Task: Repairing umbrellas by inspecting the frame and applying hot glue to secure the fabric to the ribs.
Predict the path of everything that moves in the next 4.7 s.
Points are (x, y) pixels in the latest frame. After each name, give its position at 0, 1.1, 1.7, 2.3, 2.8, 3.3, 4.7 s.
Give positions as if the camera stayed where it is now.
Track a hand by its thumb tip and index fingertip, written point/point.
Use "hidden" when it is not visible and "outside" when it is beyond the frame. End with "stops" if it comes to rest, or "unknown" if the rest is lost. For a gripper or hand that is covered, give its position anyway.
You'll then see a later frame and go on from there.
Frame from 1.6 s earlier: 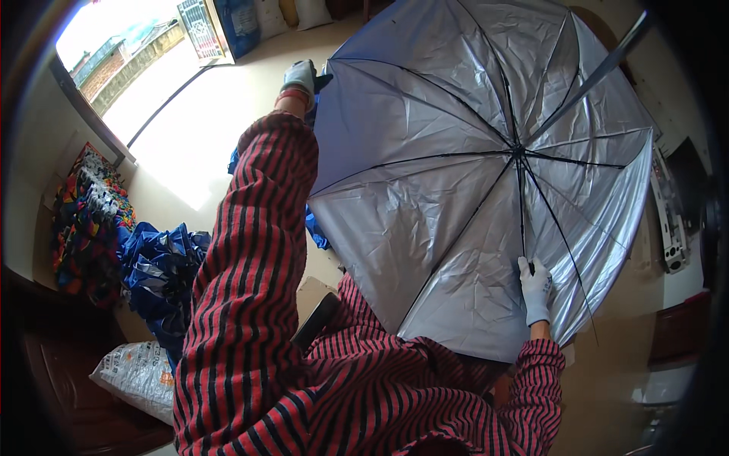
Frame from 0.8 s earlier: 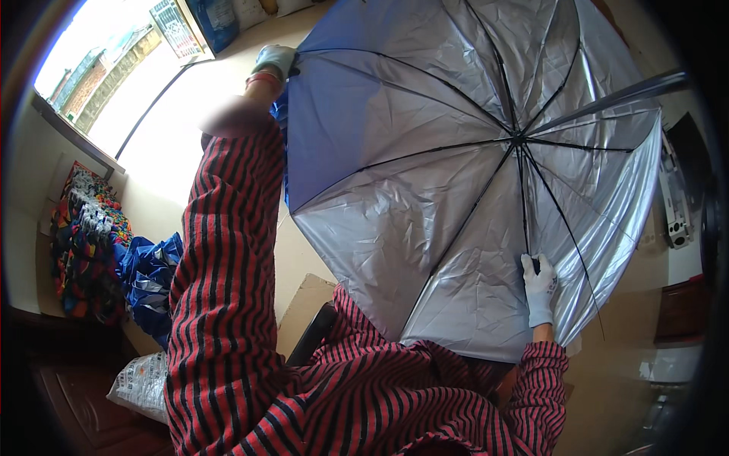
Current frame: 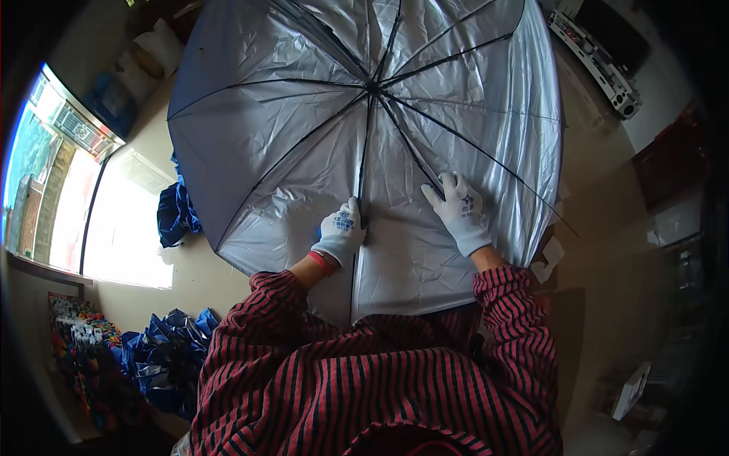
left hand: (364, 227)/(351, 206) (368, 219)/(351, 206) (359, 226)/(345, 204) (358, 233)/(345, 211) (357, 230)/(346, 211) (355, 234)/(345, 212) (352, 245)/(342, 225)
right hand: (429, 186)/(445, 184) (438, 174)/(450, 171) (478, 60)/(462, 37) (460, 23)/(463, 19) (486, 40)/(462, 25) (481, 30)/(462, 17) (477, 33)/(470, 31)

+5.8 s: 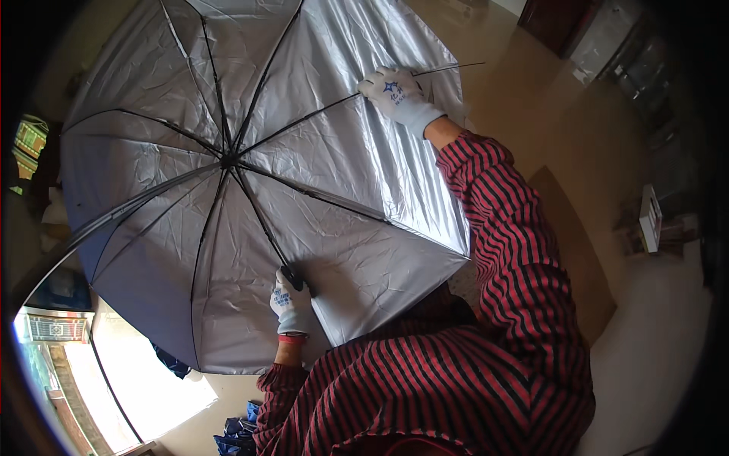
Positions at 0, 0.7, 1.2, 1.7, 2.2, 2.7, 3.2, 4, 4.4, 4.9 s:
red gun-shaped fastening tool: hidden hidden (459, 201) (488, 179) (525, 150) (300, 208) (294, 216) stops
left hand: (301, 282)/(283, 271) (305, 278)/(285, 266) (293, 286)/(277, 265) (302, 286)/(275, 268) (306, 285)/(282, 268) (305, 279)/(288, 276) (287, 262)/(280, 260) (265, 238)/(269, 236) stops
right hand: (372, 94)/(366, 89) (370, 99)/(361, 89) (471, 179)/(479, 170) (450, 207)/(456, 197) (521, 144)/(505, 130) (297, 216)/(298, 220) (287, 227)/(299, 241) (281, 235)/(287, 240) (282, 235)/(288, 242) (284, 232)/(285, 235)

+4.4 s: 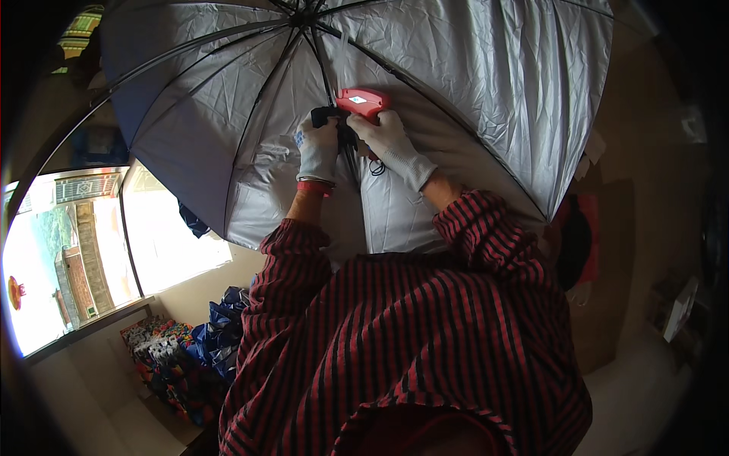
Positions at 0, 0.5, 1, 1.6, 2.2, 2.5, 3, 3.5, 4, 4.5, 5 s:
open silver-lined umbrella: (303, 23) (307, 23) (301, 24) (306, 27) (327, 78) (329, 78) (330, 73) (327, 61) (317, 21) (323, 17) (326, 16)
red gun-shaped fastening tool: (363, 107) (367, 103) (367, 100) (365, 100) (384, 192) (381, 197) (386, 193) (389, 185) (383, 109) (373, 104) (374, 107)
left hand: (331, 115)/(335, 113) (333, 115)/(336, 114) (331, 115)/(336, 112) (339, 118)/(340, 115) (351, 156)/(338, 153) (350, 156)/(337, 148) (353, 159)/(346, 155) (357, 157)/(354, 165) (245, 125)/(243, 125) (346, 128)/(330, 120) (343, 124)/(338, 120)
right hand: (352, 118)/(357, 128) (356, 115)/(356, 119) (364, 116)/(348, 111) (350, 108)/(350, 108) (370, 198)/(371, 205) (367, 204)/(370, 215) (375, 198)/(374, 206) (379, 192)/(379, 196) (368, 115)/(369, 122) (360, 112)/(362, 127) (361, 116)/(365, 134)

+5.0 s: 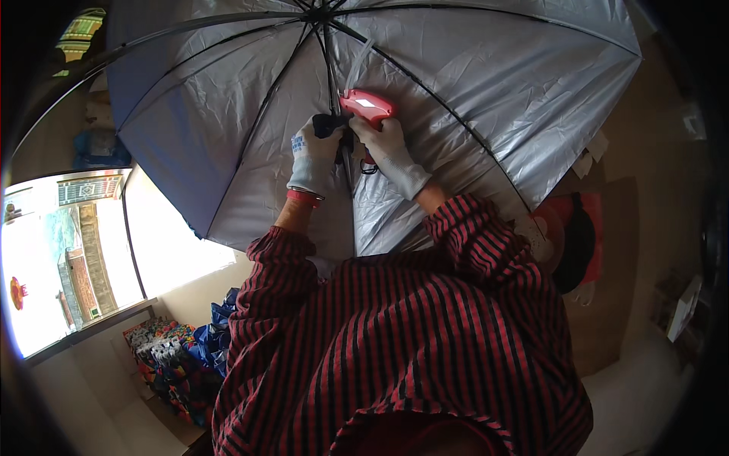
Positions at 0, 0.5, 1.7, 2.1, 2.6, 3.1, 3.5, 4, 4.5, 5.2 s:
open silver-lined umbrella: (319, 19) (315, 22) (315, 27) (332, 88) (333, 93) (329, 89) (326, 85) (329, 73) (313, 3) (311, 25)
red gun-shaped fastening tool: (368, 108) (363, 114) (364, 106) (383, 164) (376, 197) (375, 198) (373, 196) (379, 191) (382, 155) (451, 140)
left hand: (338, 127)/(334, 122) (335, 124)/(332, 121) (343, 126)/(335, 124) (346, 154)/(335, 151) (349, 166)/(334, 160) (340, 168)/(343, 170) (340, 164)/(337, 169) (350, 162)/(347, 167) (273, 118)/(269, 113) (337, 169)/(300, 142)
right hand: (355, 118)/(359, 136) (352, 124)/(356, 136) (348, 114)/(350, 117) (365, 173)/(370, 177) (362, 207)/(366, 217) (358, 209)/(365, 222) (358, 208)/(362, 216) (366, 199)/(367, 203) (371, 169)/(371, 168) (434, 144)/(432, 140)

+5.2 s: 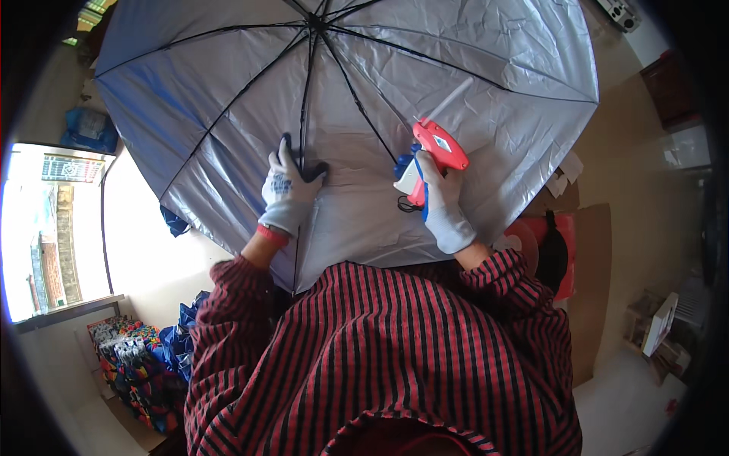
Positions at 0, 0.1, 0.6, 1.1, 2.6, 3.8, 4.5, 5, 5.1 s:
open silver-lined umbrella: (317, 25) (313, 25) (297, 32) (299, 35) (304, 36) (299, 33) (299, 37) (311, 101) (310, 101)
red gun-shaped fastening tool: (437, 149) (427, 158) (458, 124) (494, 15) (354, 124) (343, 123) (339, 117) (349, 206) (347, 209)
left hand: (320, 171)/(286, 139) (318, 192)/(290, 167) (323, 196)/(309, 184) (326, 198)/(308, 182) (329, 190)/(316, 182) (308, 131)/(307, 128) (312, 132)/(313, 129) (317, 171)/(315, 175) (317, 172)/(311, 175)
right hand: (420, 152)/(418, 148) (410, 160)/(409, 156) (439, 122)/(441, 121) (475, 11)/(475, 16) (346, 136)/(345, 134) (332, 129)/(328, 127) (319, 123)/(320, 127) (333, 212)/(340, 219) (329, 217)/(334, 224)

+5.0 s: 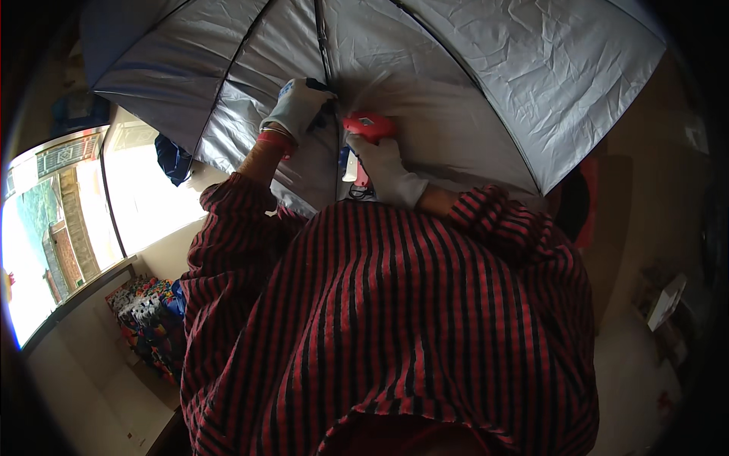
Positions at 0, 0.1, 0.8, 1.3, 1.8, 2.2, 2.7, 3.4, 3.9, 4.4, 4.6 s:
open silver-lined umbrella: (321, 23) (320, 24) (317, 26) (319, 17) (320, 2) outside outside outside outside outside outside
red gun-shaped fastening tool: (369, 129) (366, 132) (362, 138) (372, 135) (372, 131) (380, 34) (362, 21) (358, 24) (366, 19) (358, 17) (380, 30)
left hand: (332, 93)/(330, 98) (332, 95)/(324, 99) (335, 102)/(329, 105) (329, 105)/(328, 105) (339, 98)/(336, 101) (216, 53)/(214, 54) (312, 37)/(300, 28) (322, 36)/(319, 34) (321, 32)/(319, 30) (328, 34)/(324, 33) (334, 39)/(328, 41)
right hand: (352, 135)/(358, 143) (347, 140)/(352, 148) (345, 147)/(348, 158) (356, 142)/(352, 149) (359, 136)/(353, 143) (359, 42)/(359, 42) (344, 29)/(345, 42) (342, 34)/(340, 33) (355, 38)/(342, 31) (344, 17)/(340, 26) (364, 35)/(362, 43)

